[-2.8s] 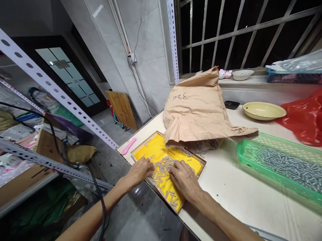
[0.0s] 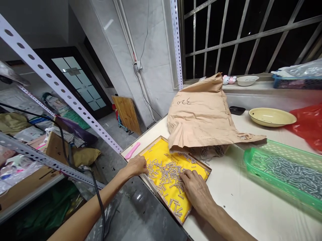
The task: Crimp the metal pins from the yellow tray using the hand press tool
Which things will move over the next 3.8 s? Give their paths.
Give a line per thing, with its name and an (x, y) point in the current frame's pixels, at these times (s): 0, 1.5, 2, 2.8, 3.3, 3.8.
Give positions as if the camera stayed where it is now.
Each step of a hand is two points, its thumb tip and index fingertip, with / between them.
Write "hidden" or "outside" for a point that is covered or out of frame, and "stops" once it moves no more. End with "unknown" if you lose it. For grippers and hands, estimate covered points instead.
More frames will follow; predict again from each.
small metal pin: hidden hidden hidden hidden (164, 168) (173, 176)
left hand: (148, 173)/(145, 172) (173, 185)/(174, 190) (156, 164)/(158, 162) (150, 161)/(153, 159) (162, 169)/(162, 169) (177, 178)/(174, 181)
right hand: (185, 180)/(180, 178) (176, 181)/(173, 184) (181, 185)/(175, 176) (186, 185)/(180, 185) (179, 178)/(177, 177) (177, 173)/(174, 176)

